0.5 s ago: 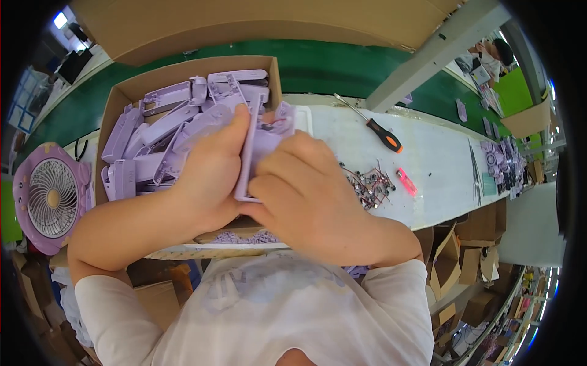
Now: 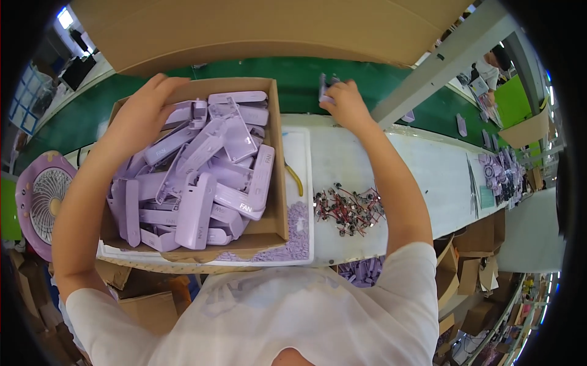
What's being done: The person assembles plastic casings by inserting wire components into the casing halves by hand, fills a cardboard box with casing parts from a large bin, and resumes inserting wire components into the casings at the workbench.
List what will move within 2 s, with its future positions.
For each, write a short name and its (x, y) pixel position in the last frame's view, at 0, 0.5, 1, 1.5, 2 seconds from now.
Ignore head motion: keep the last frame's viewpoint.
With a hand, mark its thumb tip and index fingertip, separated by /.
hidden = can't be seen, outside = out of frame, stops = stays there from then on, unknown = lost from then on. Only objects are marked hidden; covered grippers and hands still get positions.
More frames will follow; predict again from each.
purple plastic casing half: (327, 89) (344, 103) stops
purple plastic casing half: hidden (161, 98) (182, 141) (250, 195) (256, 197)
small wired component: hidden hidden (336, 169) (258, 162) (264, 160)
left hand: (171, 110)/(182, 88) (147, 96)/(156, 82) (178, 118)/(209, 125) (234, 134)/(276, 164) (240, 137)/(276, 170)
right hand: (323, 105)/(326, 98) (335, 165)/(338, 162) (334, 173)/(335, 169) (288, 167)/(275, 161) (277, 162)/(282, 150)

